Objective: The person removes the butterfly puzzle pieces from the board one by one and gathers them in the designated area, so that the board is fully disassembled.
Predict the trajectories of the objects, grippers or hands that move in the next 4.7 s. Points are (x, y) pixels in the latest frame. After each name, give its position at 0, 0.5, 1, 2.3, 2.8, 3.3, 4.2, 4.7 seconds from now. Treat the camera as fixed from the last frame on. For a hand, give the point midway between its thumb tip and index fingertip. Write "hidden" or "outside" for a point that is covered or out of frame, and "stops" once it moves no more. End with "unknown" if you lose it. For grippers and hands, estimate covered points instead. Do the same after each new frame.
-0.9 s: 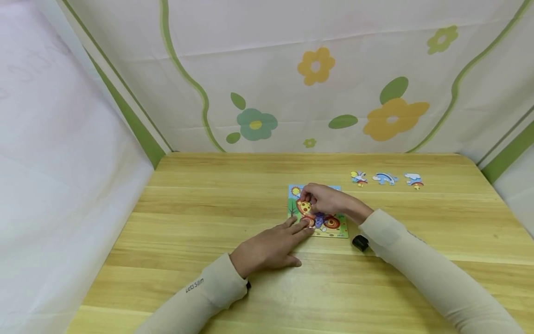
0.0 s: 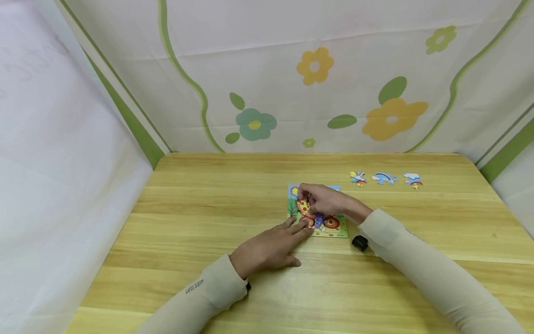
puzzle piece with yellow wing and green tree: (302, 205) (301, 205) (302, 205) (327, 198) (347, 194) (359, 194) (364, 195) (364, 195)
right hand: (307, 207) (307, 206) (307, 204) (331, 193) (351, 189) (364, 188) stops

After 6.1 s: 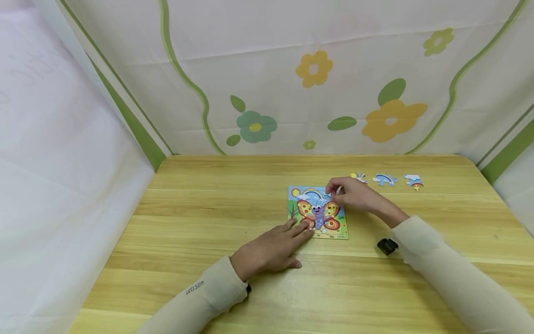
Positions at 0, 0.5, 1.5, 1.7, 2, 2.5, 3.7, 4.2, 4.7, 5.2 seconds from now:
right hand: (331, 198) (322, 204) (321, 209) (322, 208) (322, 207) (321, 207) (319, 206) stops

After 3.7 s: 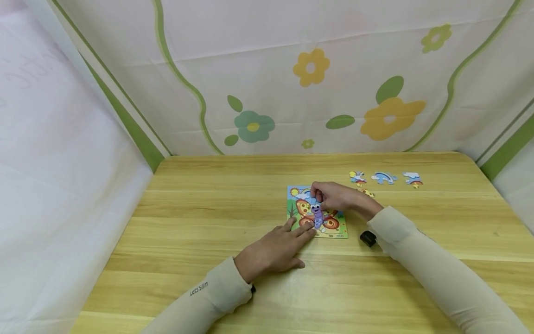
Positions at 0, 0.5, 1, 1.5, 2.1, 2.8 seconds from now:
puzzle piece with purple butterfly face: (316, 209) (317, 208) (317, 207) (316, 208) (317, 207) (355, 189)
right hand: (318, 206) (318, 205) (319, 205) (315, 203) (316, 201) (356, 180)

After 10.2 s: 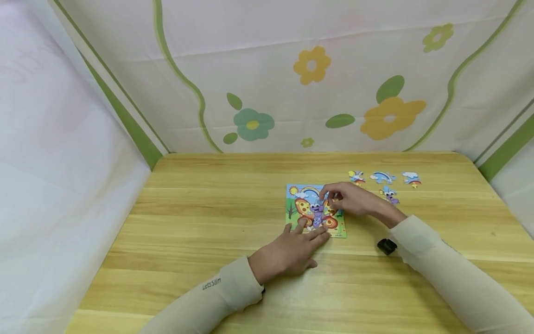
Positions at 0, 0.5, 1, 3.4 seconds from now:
puzzle piece with yellow wing and purple tab: (331, 206) (366, 194) (409, 191) hidden
right hand: (327, 204) (363, 192) (407, 186) unknown

